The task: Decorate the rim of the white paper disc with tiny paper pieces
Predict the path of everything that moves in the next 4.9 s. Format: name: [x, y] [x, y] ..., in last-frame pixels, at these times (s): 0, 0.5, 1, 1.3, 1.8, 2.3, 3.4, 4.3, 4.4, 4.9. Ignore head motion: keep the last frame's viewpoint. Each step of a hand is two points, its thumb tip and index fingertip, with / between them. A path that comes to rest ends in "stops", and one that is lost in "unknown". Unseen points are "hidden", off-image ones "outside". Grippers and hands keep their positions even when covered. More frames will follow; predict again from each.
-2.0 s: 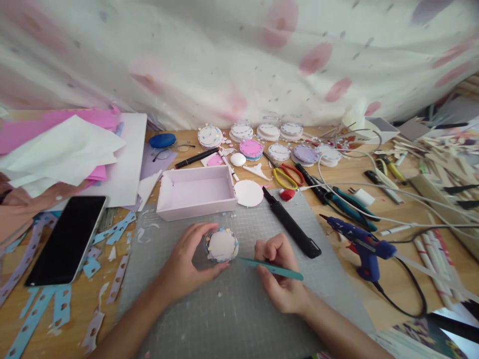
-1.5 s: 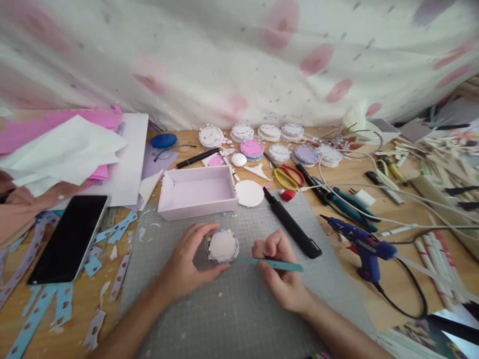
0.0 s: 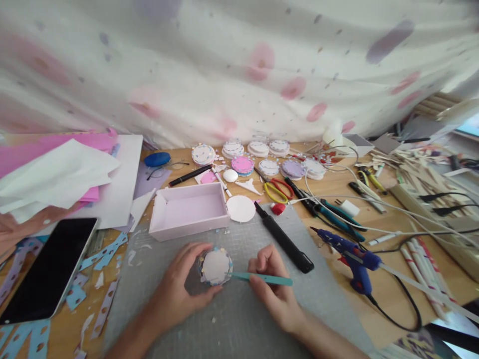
white paper disc with decorated pastel rim: [216, 266] [215, 267] [215, 267] [215, 267] [215, 269] hidden [216, 269] [217, 285] stops
teal tweezers: [262, 278] [265, 281] [264, 287] [263, 292] [257, 311] [258, 326] [278, 281] [303, 241] [301, 236] [233, 232]
pale pink box of paper pieces: [189, 210] [189, 210] [189, 210] [189, 210] [189, 210] [189, 210] [189, 210] [186, 214] [187, 217] [185, 223]
right hand: [254, 272]/[262, 274] [254, 273]/[259, 276] [252, 283]/[253, 281] [251, 288]/[253, 282] [251, 308]/[252, 304] [248, 318]/[251, 331] [269, 273]/[275, 273] [302, 241]/[302, 237] [294, 237]/[295, 234] [232, 232]/[237, 236]

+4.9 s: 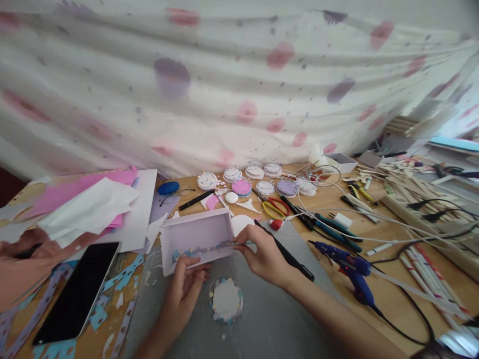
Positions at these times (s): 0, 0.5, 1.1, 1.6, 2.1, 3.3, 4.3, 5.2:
teal tweezers: [238, 244] [218, 249] [230, 238] [230, 238] [224, 245] [259, 235] [259, 260] [254, 260]
pale pink box of paper pieces: [198, 241] [198, 241] [199, 241] [200, 241] [200, 241] [200, 236] [199, 229] [199, 229]
left hand: [204, 272]/[201, 265] [206, 272]/[201, 266] [205, 272]/[202, 265] [207, 274]/[203, 264] [206, 274]/[202, 265] [204, 270]/[201, 257] [223, 265]/[227, 265] [223, 268]/[227, 270]
right hand: [238, 245]/[241, 248] [222, 249]/[217, 252] [233, 237]/[231, 240] [230, 236]/[230, 239] [233, 244]/[226, 244] [250, 235]/[257, 239] [254, 259]/[264, 262] [249, 259]/[258, 261]

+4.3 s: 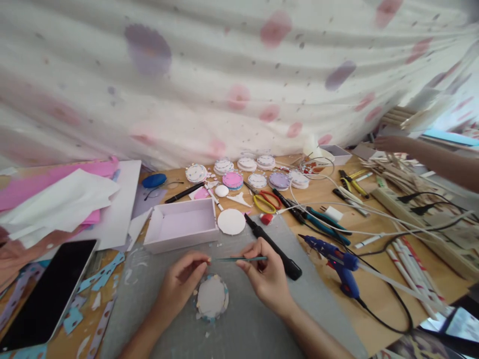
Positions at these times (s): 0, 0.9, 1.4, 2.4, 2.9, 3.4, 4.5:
teal tweezers: [243, 259] [238, 259] [238, 260] [245, 262] [188, 316] outside [180, 307]
blue hot glue gun: [335, 257] [335, 257] [335, 257] [335, 257] [335, 257] [337, 262] [253, 245]
tiny cream paper piece: hidden [208, 262] [210, 263] [188, 262] [172, 261] [153, 303] [201, 261]
left hand: [205, 264]/[211, 263] [206, 267]/[210, 269] [207, 266]/[211, 268] [197, 259]/[207, 265] [185, 285]/[189, 308] [145, 334]/outside [193, 280]/[183, 309]
right hand: [237, 258]/[248, 261] [232, 259]/[242, 260] [232, 259]/[244, 261] [247, 261]/[248, 275] [247, 336]/[224, 338] [344, 283]/[357, 274] [250, 256]/[255, 253]

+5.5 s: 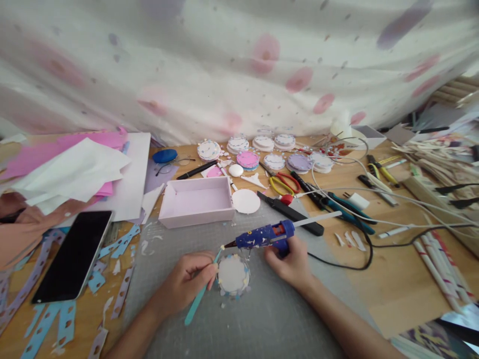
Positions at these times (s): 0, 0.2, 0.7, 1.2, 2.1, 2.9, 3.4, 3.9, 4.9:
teal tweezers: [202, 289] [202, 288] [203, 288] [202, 288] [201, 289] [201, 290] [201, 289] [197, 285] [297, 264]
blue hot glue gun: [266, 237] [265, 236] [265, 236] [264, 237] [264, 237] [282, 233] [329, 243] [376, 253] [376, 253]
tiny cream paper piece: [222, 247] [222, 248] [222, 248] [222, 248] [222, 249] [223, 248] [221, 246] [214, 241] [264, 234]
left hand: [217, 263]/[206, 292] [217, 264]/[205, 294] [217, 265]/[204, 293] [216, 265]/[204, 291] [215, 266]/[203, 293] [216, 265]/[203, 291] [214, 263]/[203, 289] [209, 258]/[202, 283] [257, 296]/[255, 251]
right hand: [268, 246]/[269, 243] [269, 246]/[269, 243] [271, 247]/[268, 241] [271, 247]/[269, 242] [271, 247]/[270, 246] [271, 238]/[279, 240] unknown

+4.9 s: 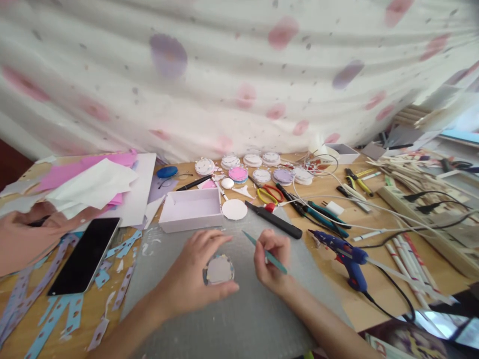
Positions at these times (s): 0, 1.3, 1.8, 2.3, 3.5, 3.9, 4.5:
white paper disc with decorated pastel rim: [219, 270] [214, 258] [214, 258] [213, 258] [214, 257] [214, 257] [213, 262]
teal tweezers: [266, 253] [249, 255] [249, 259] [249, 257] [262, 229] stops
tiny cream paper piece: [242, 230] [222, 245] [223, 247] [223, 246] hidden hidden hidden
left hand: [235, 280]/[235, 245] [220, 269]/[219, 240] stops
right hand: [257, 244]/[262, 254] [243, 250]/[250, 255] [242, 254]/[248, 257] [242, 253]/[249, 257] [257, 224]/[265, 228] stops

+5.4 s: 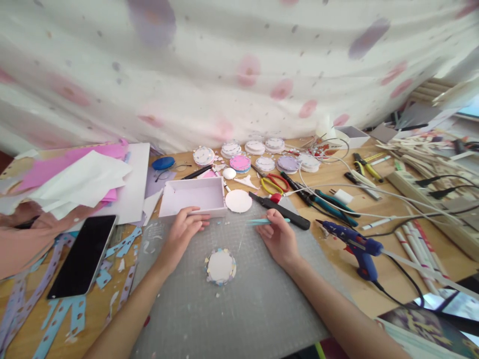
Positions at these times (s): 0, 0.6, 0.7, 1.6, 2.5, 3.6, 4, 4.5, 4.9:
teal tweezers: [268, 221] [293, 207] [308, 198] [366, 199] [275, 219] [274, 220] [272, 224] [263, 222] [248, 220]
pale pink box of paper pieces: [193, 198] [192, 209] stops
left hand: [201, 219]/[201, 209] [210, 248]/[203, 229] stops
right hand: [267, 216]/[272, 219] [301, 208]/[304, 209] [321, 201]/[324, 201] [380, 204]/[379, 206] [274, 218]/[262, 209] [268, 220]/[266, 215] [264, 222]/[263, 216] [258, 220]/[273, 225] [244, 221]/[259, 226]

